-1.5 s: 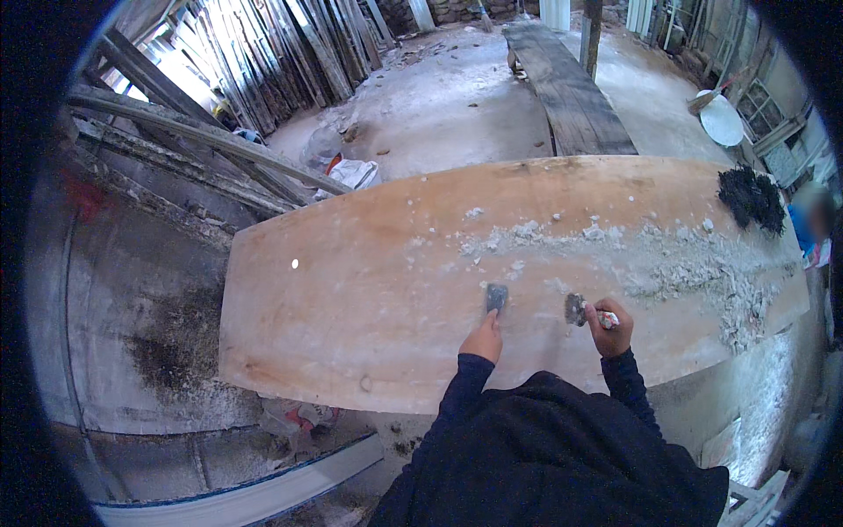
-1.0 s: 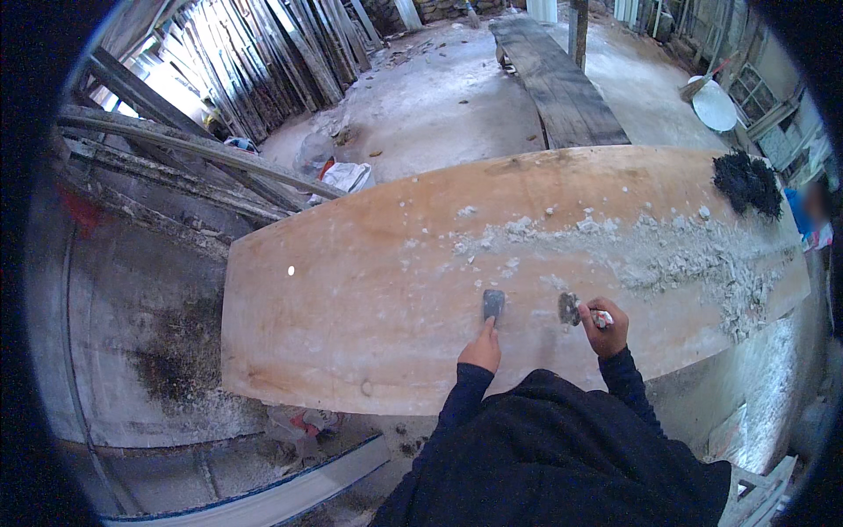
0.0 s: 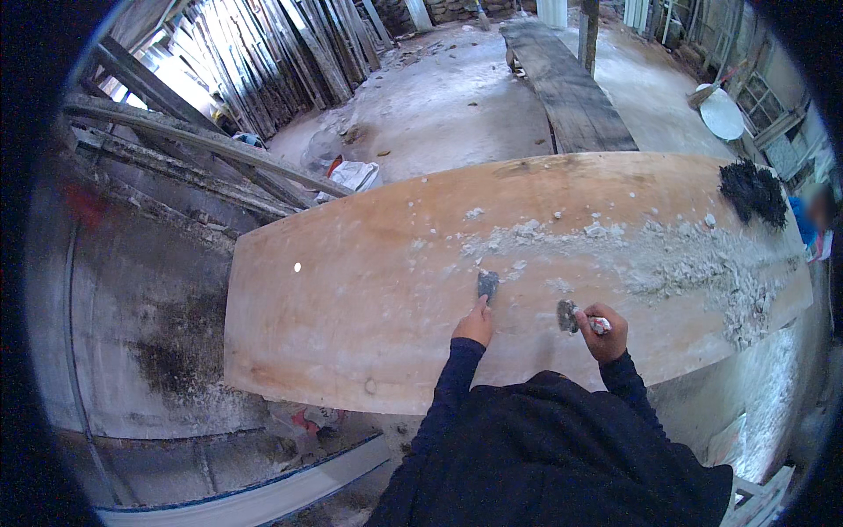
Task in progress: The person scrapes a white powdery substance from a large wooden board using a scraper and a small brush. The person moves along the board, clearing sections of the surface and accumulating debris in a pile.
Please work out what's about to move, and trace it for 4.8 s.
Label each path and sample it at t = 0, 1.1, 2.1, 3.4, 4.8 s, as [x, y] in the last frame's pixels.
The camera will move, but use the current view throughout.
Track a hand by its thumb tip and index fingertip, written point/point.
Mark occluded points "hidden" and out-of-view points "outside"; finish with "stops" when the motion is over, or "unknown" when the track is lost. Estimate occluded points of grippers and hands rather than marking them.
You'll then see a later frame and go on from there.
metal scraper: [487, 289] [517, 289] [507, 301] [477, 286] [455, 238]
small paint brush: [580, 319] [585, 325] [576, 330] [586, 337] [570, 332]
left hand: [488, 312]/[484, 301] [515, 306]/[512, 295] [503, 322]/[500, 307] [477, 303]/[471, 293] [457, 249]/[452, 241]
right hand: [581, 312]/[587, 319] [587, 320]/[592, 325] [577, 324]/[585, 329] [587, 331]/[593, 337] [572, 326]/[579, 329]

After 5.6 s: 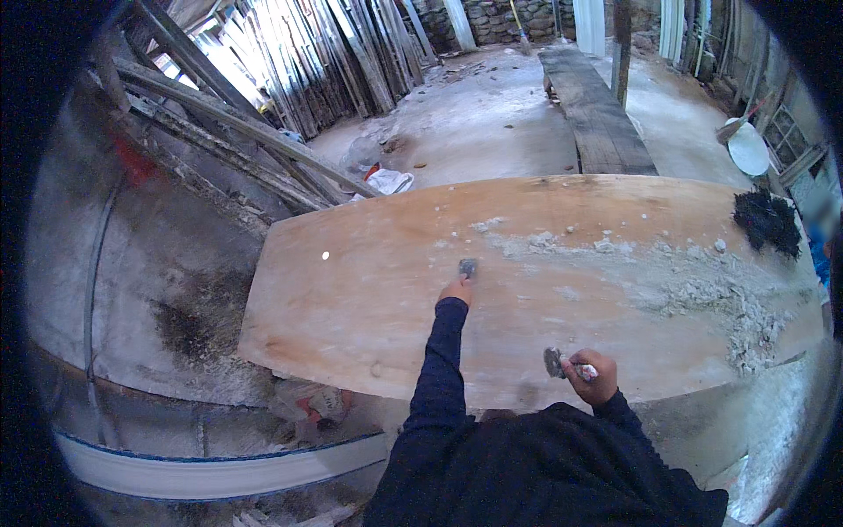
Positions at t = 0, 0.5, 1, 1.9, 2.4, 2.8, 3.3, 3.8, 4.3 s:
metal scraper: [468, 273] [469, 282] [471, 284] [461, 282] [465, 277] [468, 274] [469, 284] [475, 279] [428, 306]
small paint brush: [566, 366] [557, 372] [481, 350] [491, 328] [486, 321] [490, 321] [489, 324] [487, 321] [482, 318]
left hand: [468, 280]/[464, 274] [469, 289]/[464, 290] [466, 297]/[468, 291] [453, 296]/[455, 294] [453, 294]/[458, 287] [460, 293]/[464, 285] [458, 302]/[462, 295] [466, 299]/[470, 291] [416, 329]/[416, 311]
right hand: [566, 363]/[574, 364] [557, 370]/[563, 372] [483, 346]/[491, 351] [491, 325]/[499, 331] [487, 318]/[492, 322] [490, 319]/[497, 324] [490, 322]/[497, 326] [486, 319]/[493, 323] [485, 316]/[491, 319]

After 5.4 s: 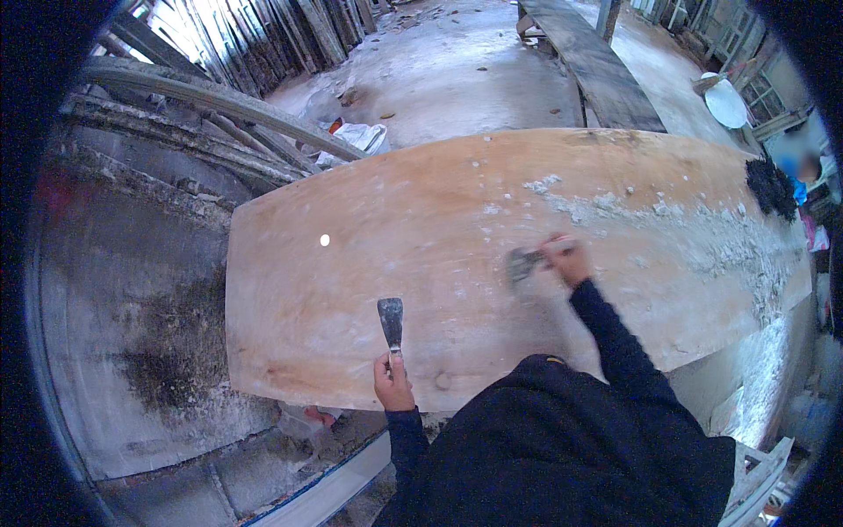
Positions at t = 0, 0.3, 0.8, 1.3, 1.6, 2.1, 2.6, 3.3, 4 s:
metal scraper: [393, 331] [390, 335] [405, 333] [351, 332] [361, 335] [455, 304] [479, 229] [486, 223] [486, 211]
small paint brush: [535, 260] [613, 242] [580, 280] [442, 339] [449, 284] [640, 251] [595, 266] [585, 275] [583, 282]
left hand: [396, 357]/[393, 356] [402, 359]/[391, 358] [409, 358]/[400, 356] [368, 355]/[358, 353] [374, 362]/[365, 360] [452, 327]/[444, 312] [477, 250]/[476, 239] [485, 243]/[483, 234] [485, 227]/[482, 227]
right hand: [541, 247]/[542, 246] [618, 235]/[621, 238] [587, 274]/[588, 270] [449, 344]/[448, 336] [451, 281]/[452, 278] [644, 240]/[649, 247] [597, 257]/[602, 265] [589, 269]/[594, 277] [586, 276]/[591, 282]

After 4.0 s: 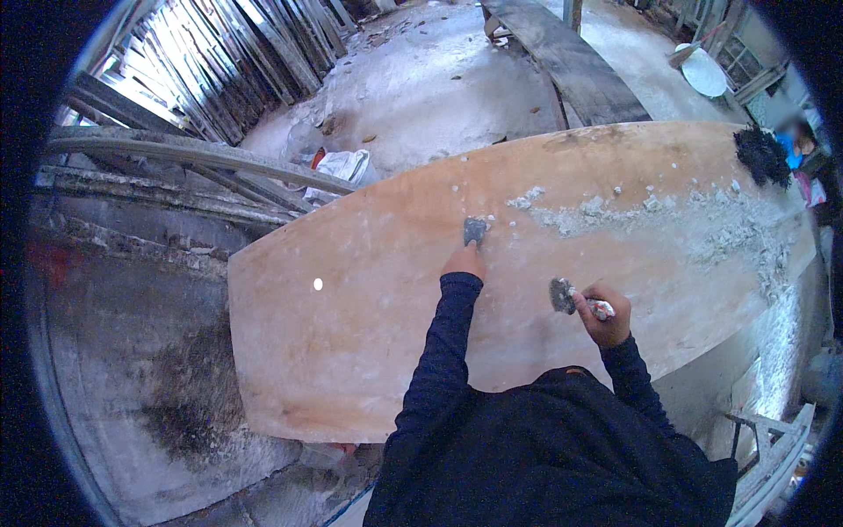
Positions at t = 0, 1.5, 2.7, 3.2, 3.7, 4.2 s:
metal scraper: [474, 235] [473, 256] [467, 244] [481, 269] [481, 289] [488, 277]
left hand: [475, 251]/[472, 250] [481, 281]/[472, 266] [472, 267]/[466, 252] [481, 300]/[479, 277] [479, 317]/[477, 298] [490, 298]/[484, 287]
right hand: [578, 294]/[585, 299] [583, 304]/[591, 309] [572, 309]/[580, 312] [577, 308]/[585, 312] stops

